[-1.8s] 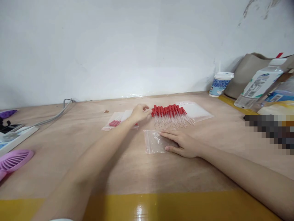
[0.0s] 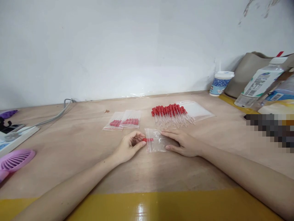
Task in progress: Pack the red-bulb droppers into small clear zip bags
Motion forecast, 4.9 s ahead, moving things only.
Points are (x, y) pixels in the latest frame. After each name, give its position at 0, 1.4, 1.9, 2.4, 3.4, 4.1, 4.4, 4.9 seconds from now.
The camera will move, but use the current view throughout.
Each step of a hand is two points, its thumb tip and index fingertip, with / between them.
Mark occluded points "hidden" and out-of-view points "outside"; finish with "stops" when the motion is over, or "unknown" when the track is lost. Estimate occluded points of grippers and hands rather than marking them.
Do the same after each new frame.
red-bulb dropper: (156, 140) (161, 145) (162, 141) stops
red-bulb dropper: hidden hidden (154, 115) (154, 114) (147, 137) (155, 137) (159, 137) (162, 138)
left hand: (146, 143)/(145, 139) (147, 146)/(145, 144) (155, 112)/(152, 111) (153, 107)/(150, 104) (142, 138)/(139, 136) (149, 139)/(147, 134) (150, 143)/(150, 132) (150, 140)/(151, 132)

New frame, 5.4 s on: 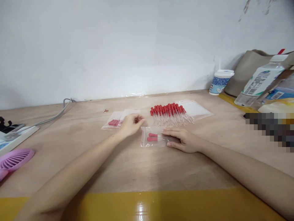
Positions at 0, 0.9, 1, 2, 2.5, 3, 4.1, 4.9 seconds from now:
red-bulb dropper: (153, 118) (136, 112) (127, 122) (147, 133) (149, 135) (156, 138) stops
red-bulb dropper: hidden hidden hidden hidden hidden hidden (154, 115) (140, 111)
left hand: (145, 121)/(144, 120) (133, 103)/(133, 103) (122, 111)/(120, 112) (143, 131)/(138, 129) (145, 136)/(143, 134) (144, 139)/(144, 139) (149, 114)/(147, 113) (135, 101)/(136, 102)

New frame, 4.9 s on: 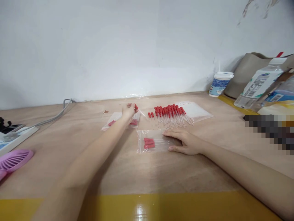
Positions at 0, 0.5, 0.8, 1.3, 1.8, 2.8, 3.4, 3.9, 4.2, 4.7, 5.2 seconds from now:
red-bulb dropper: (140, 112) (125, 131) (134, 133) (148, 137) (153, 137) (156, 137) stops
red-bulb dropper: (151, 120) (151, 120) (151, 120) (151, 120) (151, 120) (151, 121) (123, 129) (134, 131) (133, 133) (140, 134) (149, 135)
left hand: (135, 102)/(136, 103) (116, 126)/(115, 127) (125, 128)/(124, 128) (142, 136)/(138, 135) (142, 141)/(140, 136) (154, 115)/(149, 114) (118, 125)/(115, 125) (129, 129)/(125, 127) (130, 130)/(124, 128) (136, 133)/(130, 131) (144, 136)/(136, 134)

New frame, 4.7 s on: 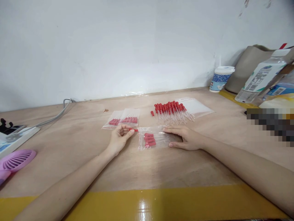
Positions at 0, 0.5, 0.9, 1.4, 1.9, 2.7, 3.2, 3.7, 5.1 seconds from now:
small clear zip bag: (156, 138) (156, 138) (156, 136) (156, 135) (155, 137) (148, 141) (127, 126) (128, 116) (129, 115)
small clear zip bag: (197, 107) (197, 107) (197, 107) (197, 107) (197, 107) (197, 107) (197, 107) (190, 105) (162, 143)
red-bulb dropper: (158, 143) (158, 143) (157, 142) (157, 142) (156, 143) (149, 146) hidden hidden hidden
red-bulb dropper: (157, 140) (157, 140) (157, 139) (157, 139) (156, 140) (149, 143) hidden hidden hidden
red-bulb dropper: (156, 138) (156, 138) (157, 136) (157, 136) (155, 138) (148, 140) hidden hidden hidden
red-bulb dropper: (156, 134) (156, 134) (156, 134) (156, 133) (156, 135) (148, 137) hidden hidden hidden
red-bulb dropper: (140, 131) (150, 132) (153, 131) (156, 130) (156, 131) (149, 133) hidden hidden hidden
left hand: (136, 131)/(130, 129) (145, 133)/(137, 132) (144, 129)/(144, 130) (144, 127)/(138, 133) (142, 128)/(136, 127) (147, 143)/(143, 136) (132, 126)/(131, 126) (131, 114)/(125, 113) (149, 151)/(155, 147)
right hand: (170, 146)/(162, 131) (170, 146)/(162, 131) (171, 146)/(162, 131) (171, 146)/(162, 131) (171, 146)/(162, 133) (179, 121)/(176, 117) (185, 111)/(184, 107) (189, 107)/(193, 108) (167, 150)/(160, 134)

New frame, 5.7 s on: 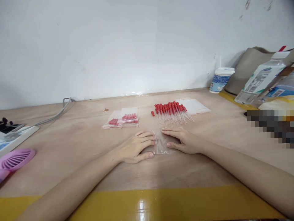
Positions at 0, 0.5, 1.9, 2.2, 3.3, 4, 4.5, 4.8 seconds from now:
small clear zip bag: (164, 141) (164, 137) (164, 138) (163, 138) (163, 140) (162, 138) (160, 135) (160, 135)
red-bulb dropper: (155, 118) (155, 118) (136, 128) (142, 132) (155, 141) (159, 137) (160, 131) (160, 131)
left hand: (154, 157)/(160, 145) (151, 153)/(159, 147) (133, 123)/(129, 120) (141, 130)/(136, 127) (149, 143)/(146, 142) (151, 138)/(150, 139) (150, 113)/(149, 113) (162, 105)/(158, 105)
right hand: (168, 147)/(161, 132) (171, 145)/(163, 129) (169, 147)/(163, 129) (168, 148)/(161, 130) (175, 150)/(165, 130) (173, 148)/(166, 129) (173, 146)/(165, 128) (171, 144)/(165, 127)

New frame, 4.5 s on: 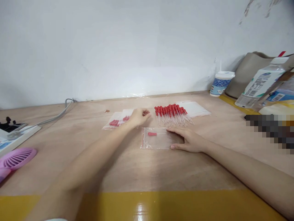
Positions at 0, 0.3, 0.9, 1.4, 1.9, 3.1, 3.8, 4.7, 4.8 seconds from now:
red-bulb dropper: (158, 115) (157, 113) (136, 117) (131, 128) (147, 136) (159, 134) stops
red-bulb dropper: hidden hidden hidden hidden hidden (157, 116) (156, 115) (126, 129) (129, 130)
left hand: (151, 115)/(150, 115) (163, 108)/(158, 107) (131, 107)/(127, 111) (127, 123)/(124, 124) (141, 137)/(138, 135) (150, 136)/(147, 138) (158, 108)/(153, 110) (119, 124)/(116, 123) (123, 124)/(119, 124)

